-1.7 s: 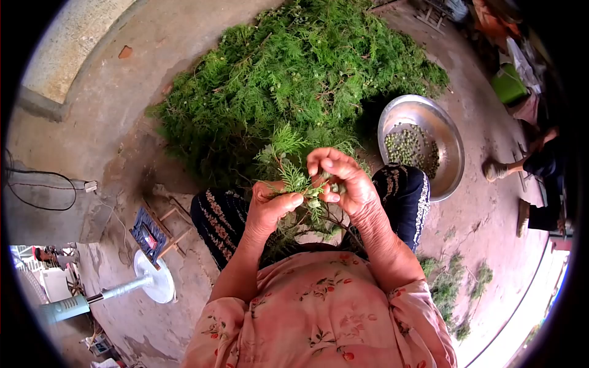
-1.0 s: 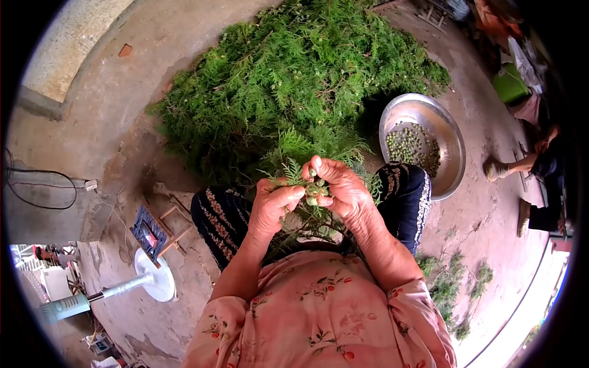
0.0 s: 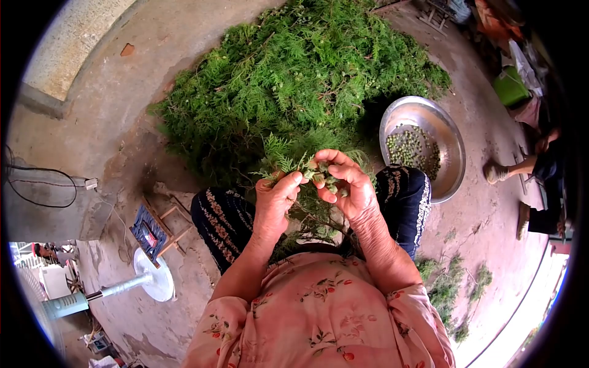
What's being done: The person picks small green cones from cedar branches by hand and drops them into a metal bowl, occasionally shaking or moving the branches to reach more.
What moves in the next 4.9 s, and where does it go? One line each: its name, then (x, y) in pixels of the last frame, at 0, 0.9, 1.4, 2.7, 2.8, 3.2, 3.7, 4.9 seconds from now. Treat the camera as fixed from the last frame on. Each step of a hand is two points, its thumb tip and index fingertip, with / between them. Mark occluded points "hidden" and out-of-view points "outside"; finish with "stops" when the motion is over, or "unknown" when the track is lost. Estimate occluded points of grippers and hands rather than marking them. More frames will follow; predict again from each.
green cedar branch: (308, 184) (313, 184) (323, 180) (318, 161) (316, 163) (307, 168) (288, 173) (291, 191)
handful of small green cones: (333, 186) (405, 147) hidden hidden hidden hidden hidden hidden
left hand: (296, 173)/(299, 185) (277, 164)/(284, 175) (273, 155)/(268, 186) (287, 154)/(282, 150) (291, 156)/(284, 155) (284, 156)/(279, 152) (267, 155)/(261, 147) (289, 173)/(287, 170)
right hand: (334, 158)/(322, 156) (412, 132)/(405, 131) (448, 148)/(439, 145) (321, 181)/(322, 169) (320, 183)/(322, 172) (317, 193)/(319, 188) (332, 213)/(331, 201) (285, 176)/(289, 165)

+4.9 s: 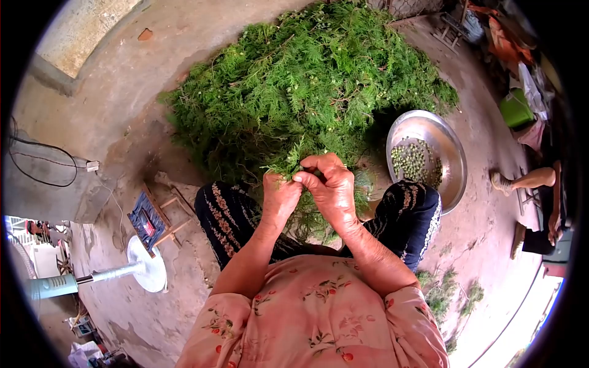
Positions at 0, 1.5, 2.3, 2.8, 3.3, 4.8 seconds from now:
green cedar branch: (304, 189) (307, 194) (307, 195) (308, 194) (324, 196) (321, 200)
handful of small green cones: hidden hidden (332, 173) (335, 175) (411, 158) hidden
left hand: (304, 171)/(302, 168) (306, 181)/(302, 170) (299, 182)/(304, 182) (307, 182)/(308, 181) (308, 172)/(314, 169) (321, 189)/(318, 180)
right hand: (302, 173)/(306, 163) (334, 154)/(330, 153) (332, 161)/(323, 172) (319, 170)/(317, 167) (418, 151)/(412, 148) (347, 173)/(338, 172)

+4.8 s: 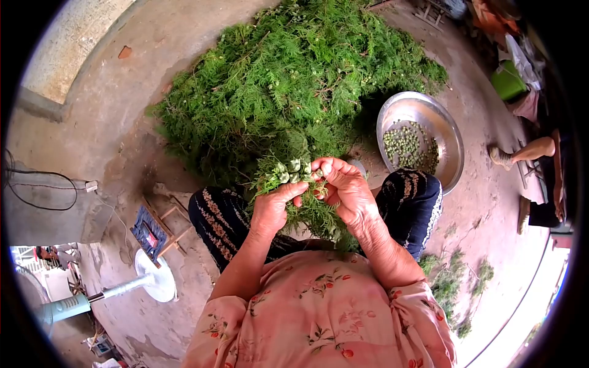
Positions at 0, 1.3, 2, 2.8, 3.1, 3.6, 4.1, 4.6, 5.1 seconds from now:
green cedar branch: (304, 195) (306, 198) (306, 198) (312, 195) (311, 193) (313, 193) (311, 202) (312, 205) (310, 199)
handful of small green cones: (321, 184) (328, 171) (326, 185) (341, 157) hidden hidden hidden hidden hidden
left hand: (302, 184)/(299, 175) (305, 185)/(306, 181) (313, 189)/(313, 185) (312, 189)/(311, 189) (310, 182)/(311, 179) (325, 187)/(322, 180) (326, 198)/(324, 191) (325, 196)/(322, 193) (319, 188)/(316, 185)
right hand: (326, 164)/(317, 165) (331, 160)/(322, 152) (323, 162)/(316, 165) (354, 142)/(342, 153) (424, 134)/(416, 131) (334, 174)/(327, 161) (321, 182)/(319, 181) (319, 184)/(308, 175) (334, 154)/(330, 151)

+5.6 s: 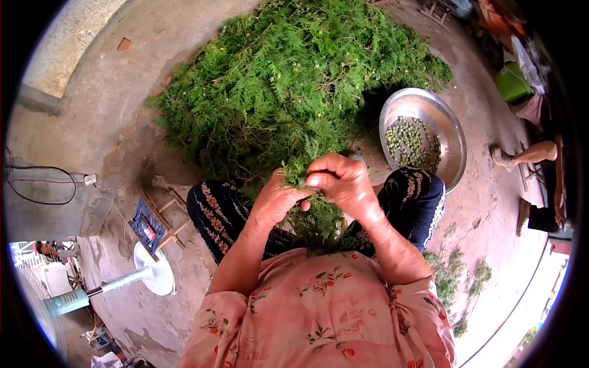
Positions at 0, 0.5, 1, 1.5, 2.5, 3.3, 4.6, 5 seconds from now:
green cedar branch: (311, 201) (309, 200) (311, 185) (308, 185) (301, 189) (302, 193) (304, 194) (297, 187)
handful of small green cones: (324, 165) (314, 173) (392, 141) hidden hidden hidden hidden hidden
left hand: (316, 181)/(316, 180) (313, 176)/(313, 175) (295, 164)/(298, 161) (268, 146)/(273, 141) (303, 175)/(297, 165) (305, 179)/(301, 172) (307, 173)/(303, 168) (266, 160)/(269, 159)
right hand: (312, 178)/(312, 173) (308, 182)/(307, 169) (397, 129)/(392, 129) (380, 157)/(381, 135) (326, 162)/(325, 153) (322, 164)/(316, 157) (314, 162)/(308, 157) (406, 135)/(399, 132)

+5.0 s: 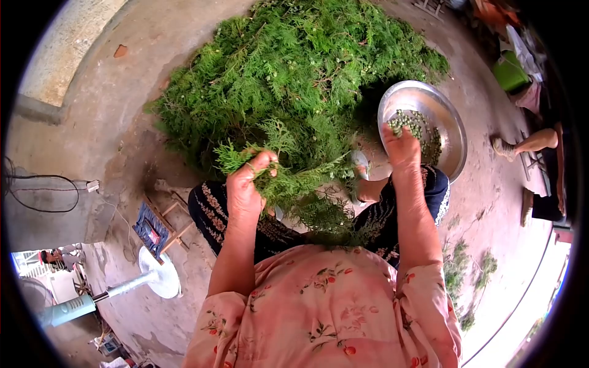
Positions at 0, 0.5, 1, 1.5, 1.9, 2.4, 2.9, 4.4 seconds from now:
green cedar branch: (294, 182) (300, 177) (304, 170) (323, 161) (303, 146) (297, 132) (271, 138) (280, 178)
left hand: (263, 156)/(266, 155) (238, 145)/(249, 147) (243, 149)/(228, 140) (309, 179)/(309, 161) (270, 164)/(270, 160) (256, 159)/(258, 149) (251, 154)/(247, 149) (285, 170)/(287, 169)
right hand: (404, 127)/(396, 125) (343, 168)/(343, 148) (333, 148)/(332, 145) (311, 149)/(309, 147) (278, 154)/(288, 136) (265, 174)/(271, 144) (294, 154)/(296, 134) (299, 151)/(294, 146)

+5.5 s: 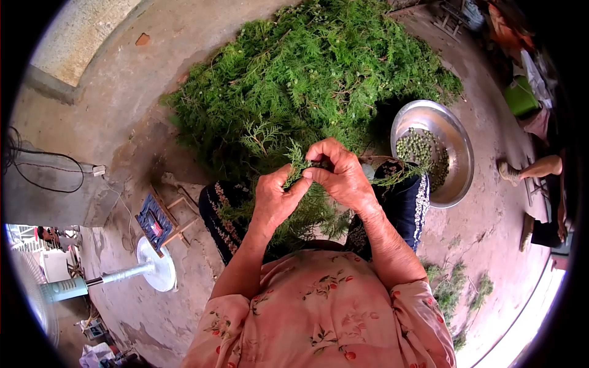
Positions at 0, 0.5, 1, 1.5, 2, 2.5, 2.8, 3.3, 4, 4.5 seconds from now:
green cedar branch: (302, 189) (303, 193) (306, 193) (306, 195) (299, 180) (300, 178) (301, 178) (301, 177) (303, 151) (305, 148)
handful of small green cones: hidden (315, 169) (332, 165) (327, 168) (321, 171) (314, 171) (311, 171) (321, 159) (444, 159) hidden
left hand: (310, 178)/(296, 181) (308, 178)/(304, 178) (295, 176)/(300, 174) (298, 179)/(299, 175) (310, 173)/(298, 154) (294, 166)/(289, 157) (297, 163)/(293, 155) (290, 165)/(283, 160) (256, 147)/(254, 159) (265, 143)/(260, 155)
right hand: (308, 174)/(308, 159) (321, 162)/(317, 159) (343, 152)/(333, 149) (327, 153)/(319, 153) (327, 145)/(315, 147) (320, 147)/(310, 153) (314, 149)/(305, 151) (332, 143)/(319, 147) (440, 156)/(443, 160) (399, 143)/(398, 127)

